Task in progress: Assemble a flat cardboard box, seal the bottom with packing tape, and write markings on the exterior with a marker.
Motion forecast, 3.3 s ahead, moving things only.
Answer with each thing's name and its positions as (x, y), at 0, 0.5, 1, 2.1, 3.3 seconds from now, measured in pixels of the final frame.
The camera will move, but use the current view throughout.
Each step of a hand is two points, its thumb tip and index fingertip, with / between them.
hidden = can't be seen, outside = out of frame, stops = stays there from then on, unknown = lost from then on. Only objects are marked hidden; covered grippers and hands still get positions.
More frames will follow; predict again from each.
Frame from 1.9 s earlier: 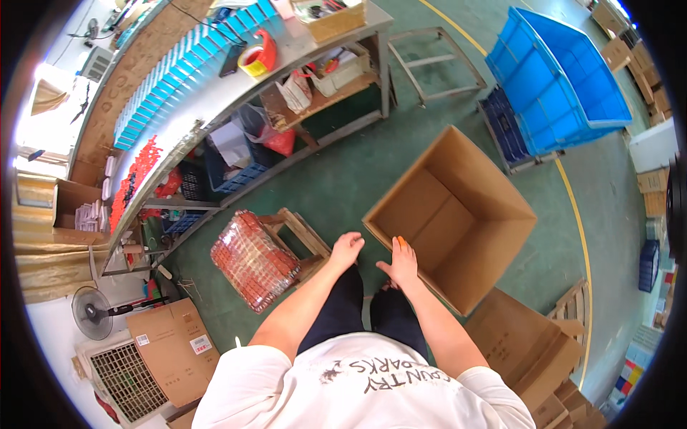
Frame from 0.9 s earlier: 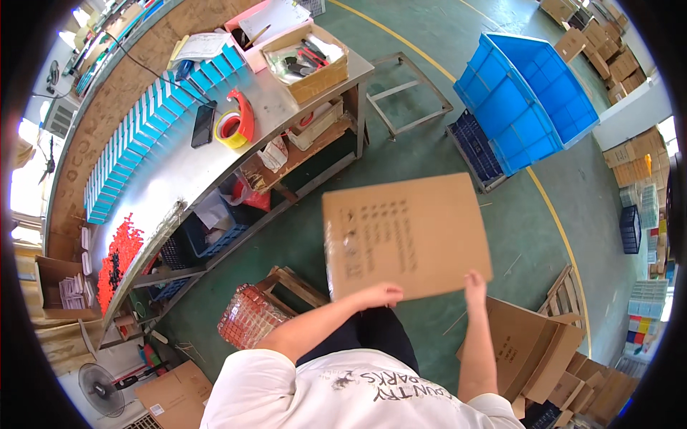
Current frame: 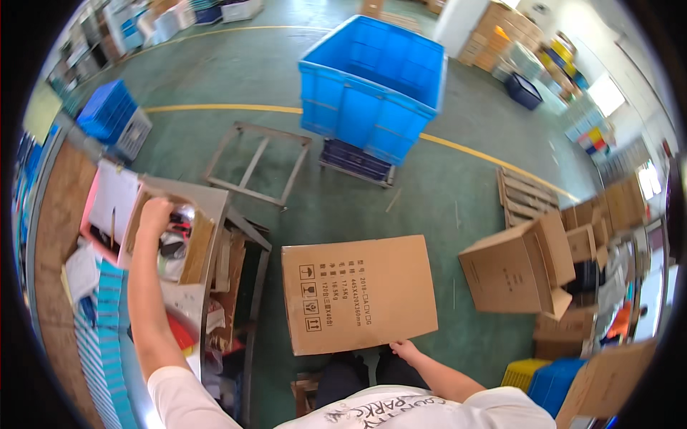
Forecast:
large printed cardboard box: (360, 294) (351, 279) (351, 279) (348, 249) (358, 252)
black marker pen: hidden (168, 198) (263, 261) hidden (395, 267)
left hand: (165, 217)/(165, 215) (166, 205)/(164, 197) (265, 265)/(262, 257) (272, 253)/(268, 255) (324, 269)/(322, 272)
right hand: (388, 344)/(387, 345) (377, 345)/(377, 344) (378, 319)/(384, 321) (389, 288)/(393, 295) (388, 261)/(387, 261)

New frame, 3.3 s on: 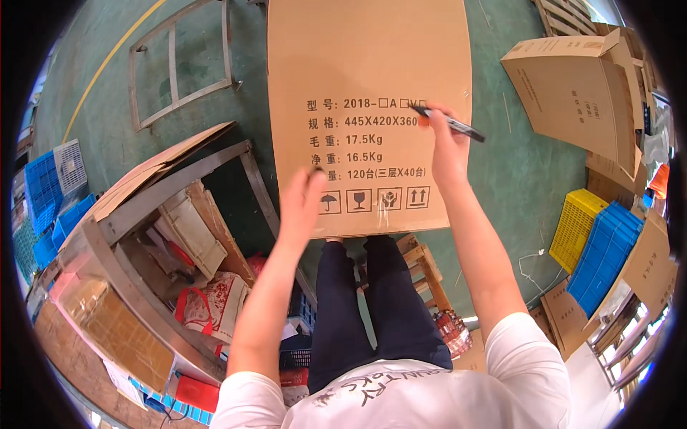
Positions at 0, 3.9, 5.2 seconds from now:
black marker pen: (448, 122) (418, 96) (414, 92)
black marker cap: (317, 172) (308, 101) (309, 100)
left hand: (322, 175)/(322, 178) (313, 103)/(304, 95) (315, 104)/(305, 96)
right hand: (432, 113)/(429, 113) (404, 87)/(406, 87) (398, 84)/(401, 82)

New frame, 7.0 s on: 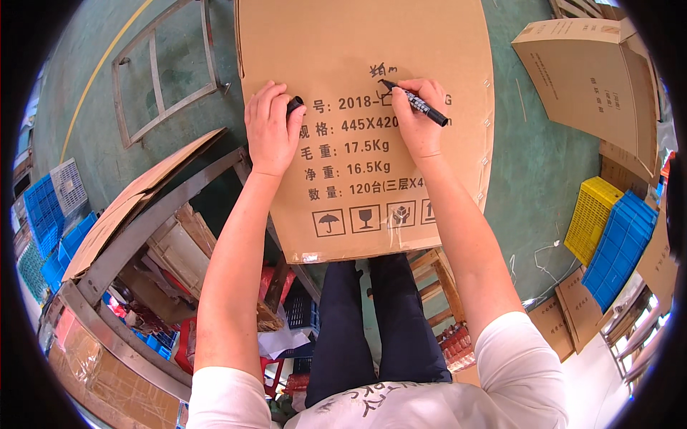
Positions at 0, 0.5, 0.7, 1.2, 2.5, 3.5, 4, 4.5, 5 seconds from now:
black marker pen: (414, 102) (426, 97) (437, 90) (426, 90) (424, 92) (418, 100) (419, 104) (426, 101) (430, 100)
right hand: (396, 93)/(401, 91) (407, 85)/(412, 83) (416, 79)/(421, 77) (407, 80)/(412, 77) (409, 81)/(413, 79) (400, 91)/(405, 89) (399, 91)/(404, 91) (409, 89)/(412, 90) (412, 88)/(415, 88)

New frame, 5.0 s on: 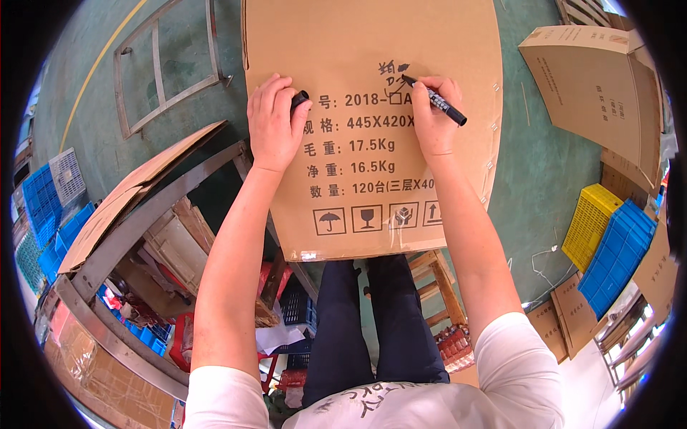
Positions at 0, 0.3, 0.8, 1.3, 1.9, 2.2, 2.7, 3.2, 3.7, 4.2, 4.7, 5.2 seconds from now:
large printed cardboard box: (372, 123) (370, 118) (413, 108) (490, 87) (456, 84) (429, 116) (347, 225) (351, 158) (329, 152) stops
black marker pen: (435, 100) (481, 121) (530, 185) (506, 306) (548, 219) (535, 329) (215, 94) (494, 181) (399, 152) (389, 142) (372, 131) (372, 132)
black marker cap: (299, 99) (291, 100) hidden hidden hidden hidden hidden hidden (138, 104) (147, 90) stops
left hand: (308, 102)/(295, 93) (297, 103)/(285, 94) (300, 135)/(306, 127) (256, 142)/(269, 139) (290, 230)/(295, 227) (317, 246)/(314, 243) (170, 212)/(141, 187) (189, 34)/(166, 13) (156, 81)/(151, 82) (165, 71)/(159, 70) stops
right hand: (417, 87)/(420, 87) (474, 112)/(481, 103) (532, 169)/(533, 166) (498, 298)/(520, 287) (552, 219)/(546, 211) (531, 321)/(524, 330) (216, 112)/(187, 72) (448, 156)/(452, 122) (377, 145)/(380, 142) (367, 137)/(368, 137) (349, 126)/(351, 122) (350, 126)/(352, 124)

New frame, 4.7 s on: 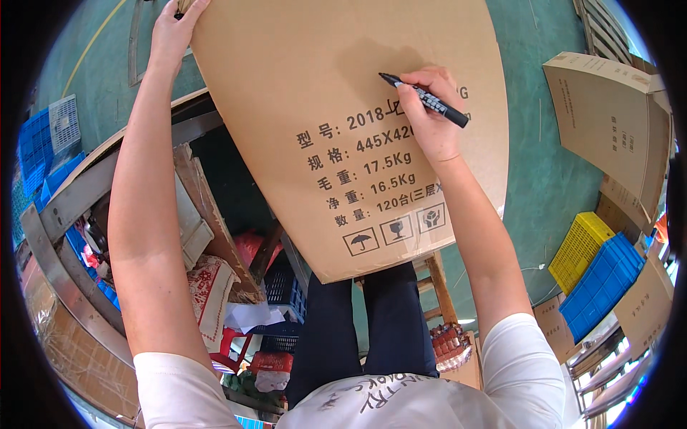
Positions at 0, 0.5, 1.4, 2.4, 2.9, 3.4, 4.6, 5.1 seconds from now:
black marker pen: (425, 99) (424, 101) (429, 97) (438, 113) (435, 104) (432, 109) (439, 108) (465, 106)
right hand: (401, 89)/(405, 85) (401, 90)/(405, 88) (408, 86)/(412, 85) (419, 100)/(421, 100) (412, 94)/(415, 90) (411, 97)/(415, 97) (419, 94)/(422, 94) (451, 97)/(457, 85)

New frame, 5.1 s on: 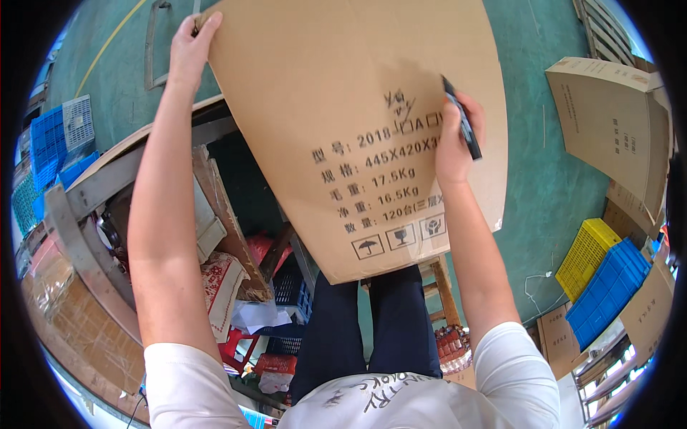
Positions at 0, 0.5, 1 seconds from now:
large printed cardboard box: (363, 131) (575, 185) (473, 338)
black marker pen: (462, 117) (631, 350) hidden
black marker cap: (194, 31) (436, 428) hidden
left hand: (217, 16)/(213, 20) (536, 381)/(510, 412) (489, 418)/(510, 393)

